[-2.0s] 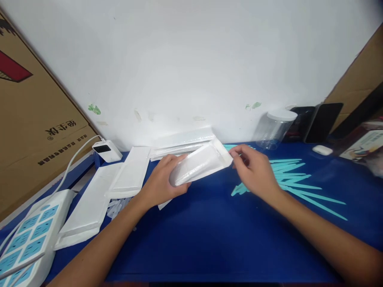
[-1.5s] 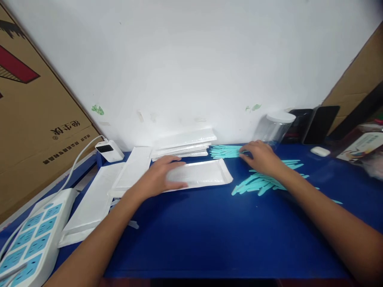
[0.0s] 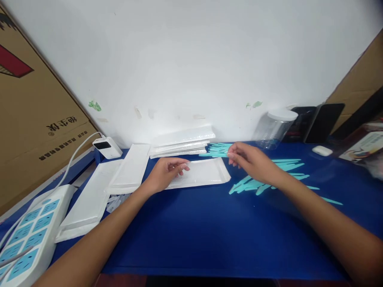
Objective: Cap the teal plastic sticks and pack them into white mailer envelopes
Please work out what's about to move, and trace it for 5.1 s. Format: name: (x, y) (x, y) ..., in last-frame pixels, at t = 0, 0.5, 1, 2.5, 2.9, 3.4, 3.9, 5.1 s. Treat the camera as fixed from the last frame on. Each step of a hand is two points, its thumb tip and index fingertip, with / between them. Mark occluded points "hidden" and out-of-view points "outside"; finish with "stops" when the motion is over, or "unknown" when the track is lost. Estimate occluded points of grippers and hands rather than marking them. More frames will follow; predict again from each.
teal plastic stick: (217, 155) (211, 161) (211, 159) (204, 167) (204, 170) stops
clear plastic cap: (185, 163) (189, 162) (191, 161) (188, 168) (188, 168) (190, 170) (190, 170) hidden
clear plastic cap: hidden hidden hidden hidden hidden (137, 199) (158, 178) (191, 162)
left hand: (189, 165)/(191, 165) (189, 164)/(189, 161) (190, 163)/(190, 161) (184, 169)/(179, 172) (126, 197)/(116, 196) (136, 205)/(131, 207) (160, 183)/(152, 184) (192, 164)/(188, 163)
right hand: (229, 154)/(231, 158) (223, 155)/(226, 160) (223, 153)/(227, 159) (216, 162)/(219, 166) (214, 166)/(211, 166) (238, 147)/(236, 149) (237, 156)/(237, 158) (223, 159)/(226, 162)

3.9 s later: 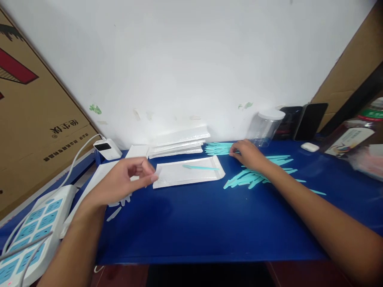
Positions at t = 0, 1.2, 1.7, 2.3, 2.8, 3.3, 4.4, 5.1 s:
teal plastic stick: hidden (206, 158) (205, 160) (206, 157) (203, 162) (203, 164) stops
clear plastic cap: (157, 174) (187, 160) (188, 160) (188, 158) (189, 162) (190, 165) hidden hidden
left hand: (159, 178)/(151, 180) (188, 161)/(185, 160) (188, 160)/(185, 160) (188, 159)/(185, 160) (190, 162)/(186, 163) (191, 165)/(187, 165) (118, 206)/(115, 200) (123, 201)/(116, 194)
right hand: (231, 153)/(231, 155) (217, 155)/(220, 159) (216, 155)/(219, 159) (217, 155)/(220, 159) (211, 160)/(213, 164) (210, 162)/(212, 165) (212, 162)/(211, 167) (221, 154)/(220, 157)

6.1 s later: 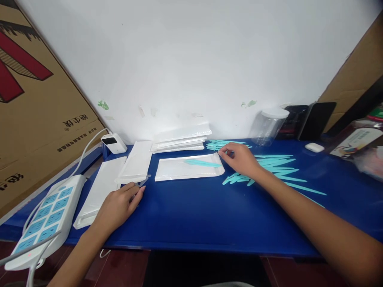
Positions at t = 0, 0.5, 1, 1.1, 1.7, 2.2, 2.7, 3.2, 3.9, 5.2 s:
left hand: (143, 190)/(140, 197) (133, 175)/(126, 194) unknown
right hand: (221, 153)/(220, 156) (221, 152)/(221, 155) (220, 153)/(220, 156) (220, 153)/(220, 156) (220, 154)/(219, 157) (221, 152)/(220, 155) (228, 148)/(228, 151) (231, 151)/(230, 152) (227, 147)/(228, 152) (213, 157)/(209, 155)

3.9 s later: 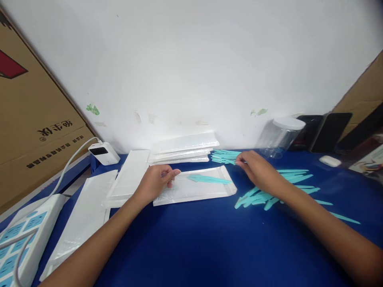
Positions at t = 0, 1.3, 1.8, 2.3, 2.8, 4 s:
teal plastic stick: hidden (224, 173) (215, 182) (216, 185) (217, 184) (219, 177)
clear plastic cap: hidden (184, 170) (190, 176) (193, 177) (194, 177) hidden
left hand: (179, 169)/(171, 181) (187, 170)/(182, 181) (192, 171)/(191, 177) (193, 173)/(192, 177) (193, 175)/(193, 176) (169, 163)/(175, 160)
right hand: (238, 161)/(239, 166) (225, 175)/(219, 172) (216, 186)/(212, 184) (216, 188)/(211, 185) (219, 185)/(212, 183) (221, 180)/(216, 177)

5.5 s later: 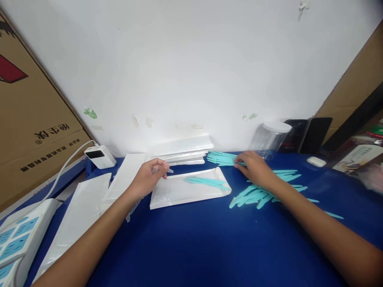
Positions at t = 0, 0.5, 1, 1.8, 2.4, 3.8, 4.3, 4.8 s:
teal plastic stick: hidden (219, 168) (216, 179) (212, 181) (209, 180) hidden hidden hidden
clear plastic cap: (169, 170) (183, 175) (192, 179) (191, 179) hidden hidden hidden hidden
left hand: (170, 165)/(168, 170) (183, 171)/(180, 177) (190, 179)/(187, 183) (189, 177)/(186, 182) (183, 172)/(186, 172) (189, 176)/(190, 181) (186, 174)/(181, 183) (189, 176)/(184, 186)
right hand: (235, 164)/(236, 164) (225, 167)/(224, 170) (217, 177)/(215, 181) (213, 184)/(210, 181) (219, 174)/(216, 174) (216, 177)/(218, 182) (212, 185)/(213, 188) (212, 184)/(213, 188)

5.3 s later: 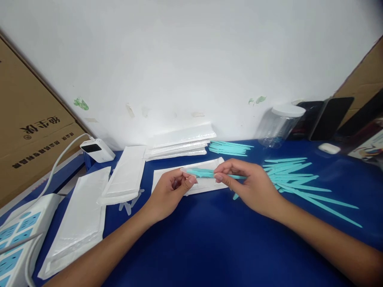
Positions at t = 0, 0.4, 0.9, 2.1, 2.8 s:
teal plastic stick: (218, 174) (219, 174) (214, 181) (211, 175) (205, 172)
left hand: (198, 176)/(191, 188) (184, 169)/(183, 189) (192, 178)/(185, 196) (188, 169)/(186, 177) (174, 174)/(180, 175)
right hand: (215, 175)/(215, 176) (216, 176)/(216, 178) (213, 180)/(215, 183) (214, 183)/(209, 171) (214, 175)/(215, 175)

